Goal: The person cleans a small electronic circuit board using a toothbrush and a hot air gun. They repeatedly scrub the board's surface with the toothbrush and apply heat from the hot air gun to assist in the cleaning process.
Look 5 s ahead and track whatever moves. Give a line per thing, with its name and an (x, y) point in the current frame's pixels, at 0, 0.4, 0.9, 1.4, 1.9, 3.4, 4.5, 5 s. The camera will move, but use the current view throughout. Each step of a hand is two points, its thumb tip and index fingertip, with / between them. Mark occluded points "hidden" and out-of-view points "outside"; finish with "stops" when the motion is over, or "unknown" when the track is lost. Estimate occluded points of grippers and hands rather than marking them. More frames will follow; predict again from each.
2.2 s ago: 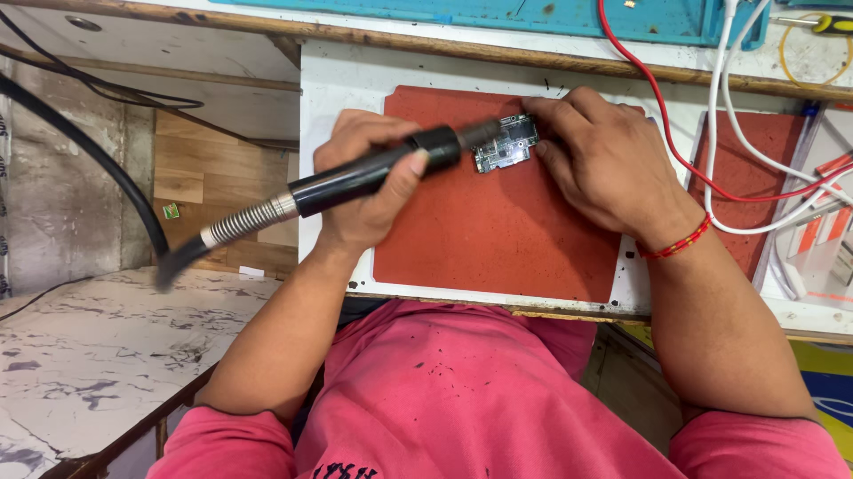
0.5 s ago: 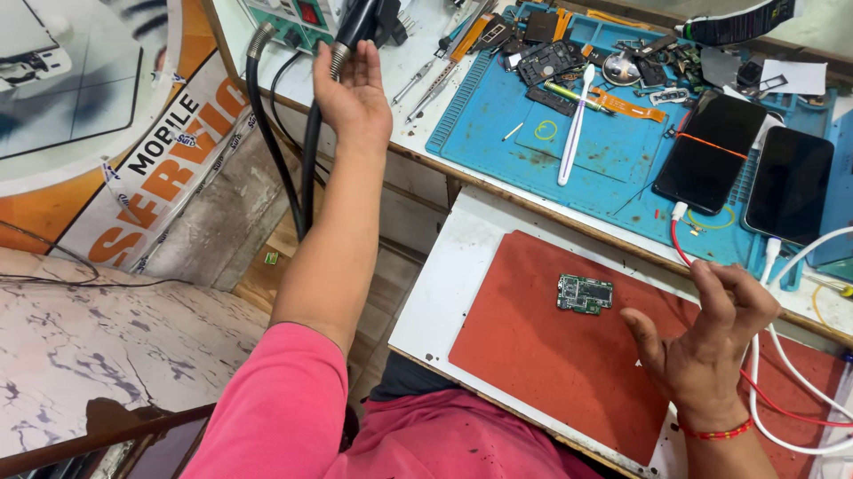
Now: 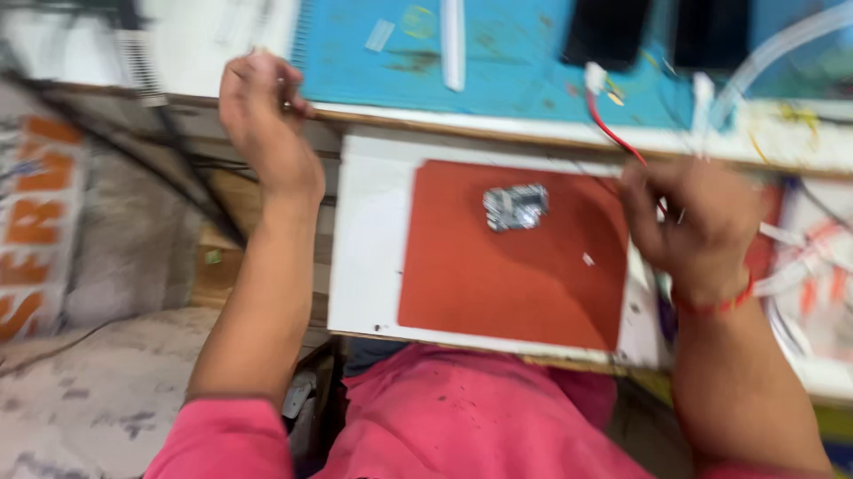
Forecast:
small green circuit board: (514, 208) (550, 214) (536, 216) (540, 217) (540, 225) (549, 214) (542, 214) (548, 210)
purple toothbrush: hidden (689, 312) (664, 269) (554, 239) (566, 245) (571, 225) (563, 226) (550, 241)
left hand: (258, 61)/(271, 70) (536, 240)/(542, 188) (529, 246)/(529, 189) (529, 251)/(529, 184) (529, 257)/(524, 186) (536, 239)/(523, 207) (523, 245)/(515, 194) (529, 237)/(516, 196)
right hand: (628, 178)/(642, 188) (650, 201)/(674, 190) (671, 295)/(687, 295) (587, 299)/(568, 250) (592, 291)/(580, 251) (592, 294)/(578, 243) (602, 273)/(570, 230) (589, 294)/(560, 252)

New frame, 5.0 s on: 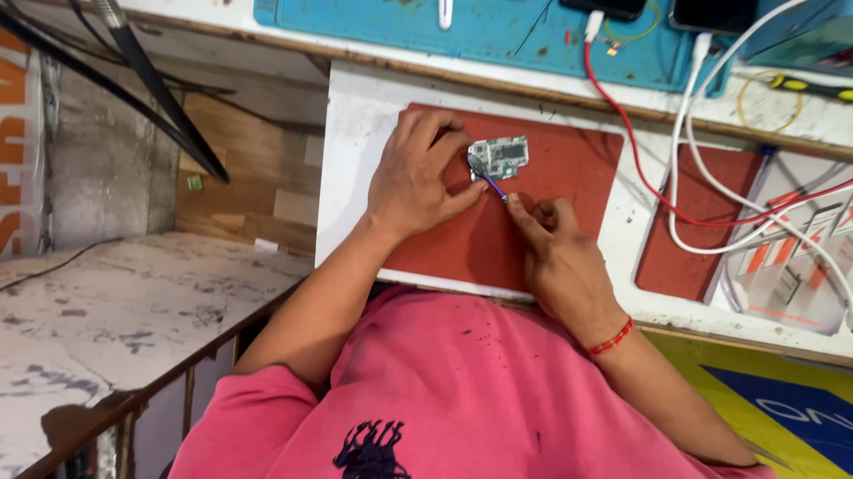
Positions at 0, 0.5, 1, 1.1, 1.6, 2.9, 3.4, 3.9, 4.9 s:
small green circuit board: (498, 157) (506, 153) (505, 162) (499, 172) (506, 154) (516, 139) (514, 142) (511, 154) (510, 159)
purple toothbrush: (500, 192) (516, 199) (508, 202) (534, 184) (507, 180) (540, 145) (512, 179) (521, 175) (548, 159)
left hand: (480, 186)/(465, 141) (493, 189)/(474, 143) (488, 196)/(474, 148) (493, 198)/(476, 151) (493, 182)/(475, 145) (495, 179)/(477, 140) (497, 179)/(480, 142) (495, 189)/(481, 132) (496, 191)/(481, 146)
right hand: (538, 243)/(511, 200) (550, 258)/(529, 207) (544, 248)/(528, 202) (549, 223)/(537, 186) (556, 224)/(534, 170) (557, 232)/(544, 176) (560, 226)/(534, 172) (549, 228)/(523, 181) (564, 229)/(543, 178)

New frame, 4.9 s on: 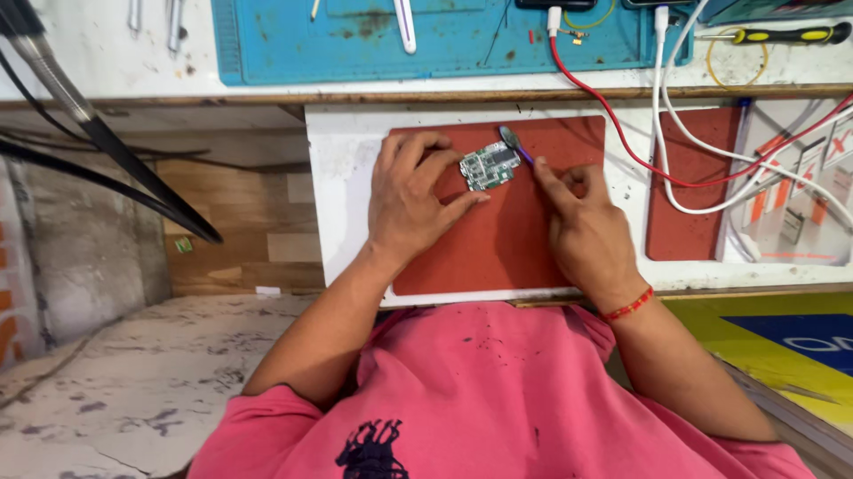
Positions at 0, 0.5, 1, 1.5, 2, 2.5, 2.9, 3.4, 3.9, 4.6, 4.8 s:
purple toothbrush: (526, 157) (508, 184) (519, 190) (518, 173) (512, 153) (495, 182) (508, 188) (520, 181) (517, 167) (521, 171) (517, 176)
right hand: (557, 221)/(526, 176) (554, 229)/(523, 181) (558, 235)/(529, 190) (554, 224)/(524, 180) (546, 205)/(516, 168) (547, 216)/(514, 173) (556, 229)/(524, 189) (559, 227)/(531, 187) (547, 226)/(517, 182) (557, 226)/(533, 181) (550, 228)/(522, 181)

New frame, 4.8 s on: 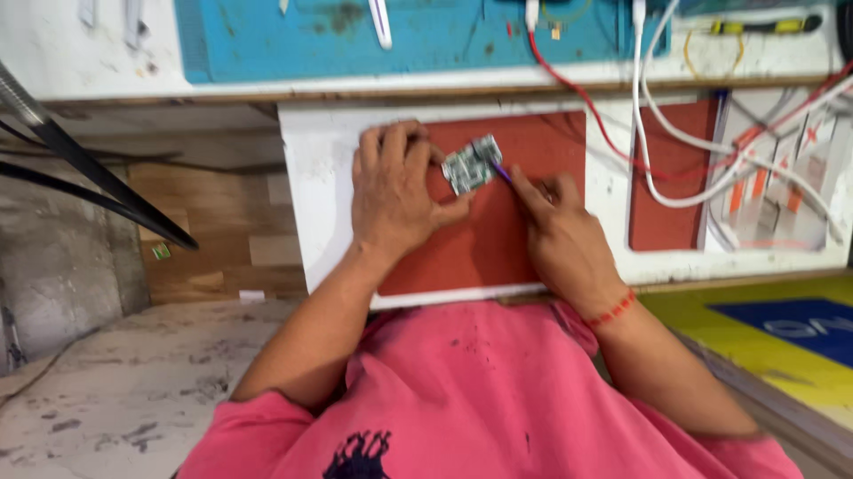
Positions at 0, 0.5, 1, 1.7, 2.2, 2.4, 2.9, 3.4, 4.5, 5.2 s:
small green circuit board: (472, 165) (472, 154) (475, 160) (476, 154) (474, 155) (481, 146) (477, 154) (480, 145) (484, 145) (477, 145)
purple toothbrush: (504, 173) (486, 176) (479, 189) (475, 181) (484, 167) (477, 167) (487, 179) (481, 164) (466, 151) (489, 157)
left hand: (463, 193)/(433, 164) (463, 191)/(435, 163) (464, 193)/(438, 164) (464, 189)/(439, 158) (465, 190)/(437, 156) (468, 189)/(441, 155) (469, 187)/(442, 148) (471, 186)/(444, 138) (470, 192)/(450, 149) (468, 190)/(448, 153)
right hand: (538, 225)/(509, 178) (546, 215)/(506, 166) (526, 225)/(493, 183) (528, 212)/(491, 172) (522, 204)/(492, 164) (530, 205)/(498, 164) (531, 216)/(495, 173) (538, 200)/(498, 158) (521, 206)/(483, 166) (538, 200)/(506, 151)

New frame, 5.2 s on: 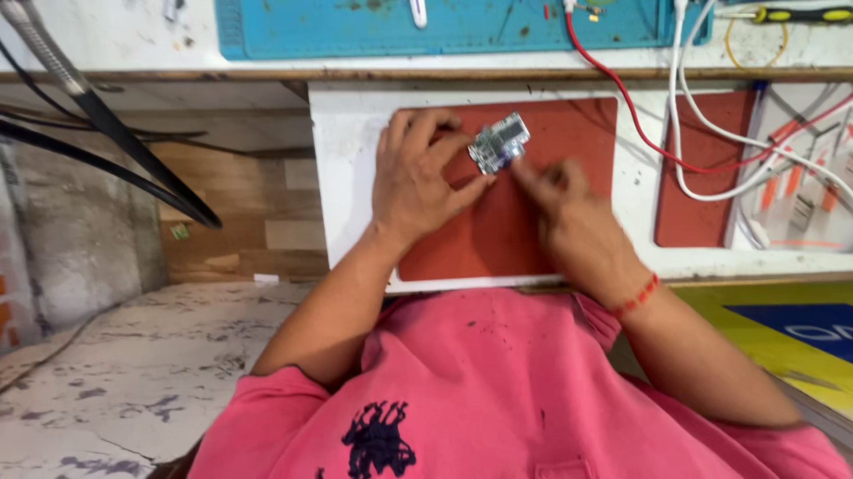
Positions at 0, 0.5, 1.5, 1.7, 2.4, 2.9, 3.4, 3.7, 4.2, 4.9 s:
purple toothbrush: (510, 156) (521, 158) (529, 142) (524, 141) (513, 180) (500, 166) (518, 146) (524, 138) (497, 163) (525, 151)
left hand: (488, 187)/(470, 150) (485, 180)/(469, 144) (483, 185)/(469, 150) (482, 187)/(469, 143) (485, 182)/(468, 130) (481, 182)/(464, 137) (482, 188)/(459, 143) stops
right hand: (558, 200)/(528, 151) (550, 201)/(528, 156) (563, 201)/(528, 159) (557, 201)/(523, 160) (557, 215)/(516, 168) (549, 208)/(511, 166) (549, 203)/(519, 157) (548, 191)/(531, 147) (545, 206)/(517, 157) (557, 205)/(530, 161)

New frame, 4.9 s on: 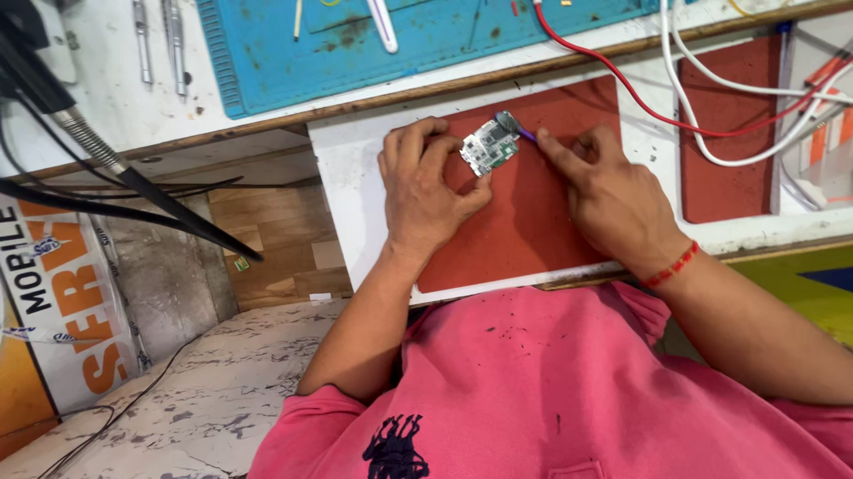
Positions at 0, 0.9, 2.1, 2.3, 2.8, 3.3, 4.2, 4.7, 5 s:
purple toothbrush: (528, 136) (515, 127) (509, 142) (516, 171) (502, 154) (515, 145) (501, 154) (512, 139) (517, 128)
left hand: (480, 175)/(458, 147) (479, 174)/(455, 142) (487, 171)/(457, 119) (489, 171)/(455, 114) (484, 169)/(459, 133) (483, 172)/(460, 137) (485, 166)/(460, 131) (484, 171)/(461, 138) (487, 171)/(464, 140)
right hand: (573, 185)/(534, 145) (560, 176)/(525, 134) (563, 178)/(515, 141) (572, 195)/(520, 153) (568, 172)/(519, 132) (570, 185)/(519, 143) (562, 181)/(515, 141) (559, 182)/(519, 146) (562, 170)/(523, 129)

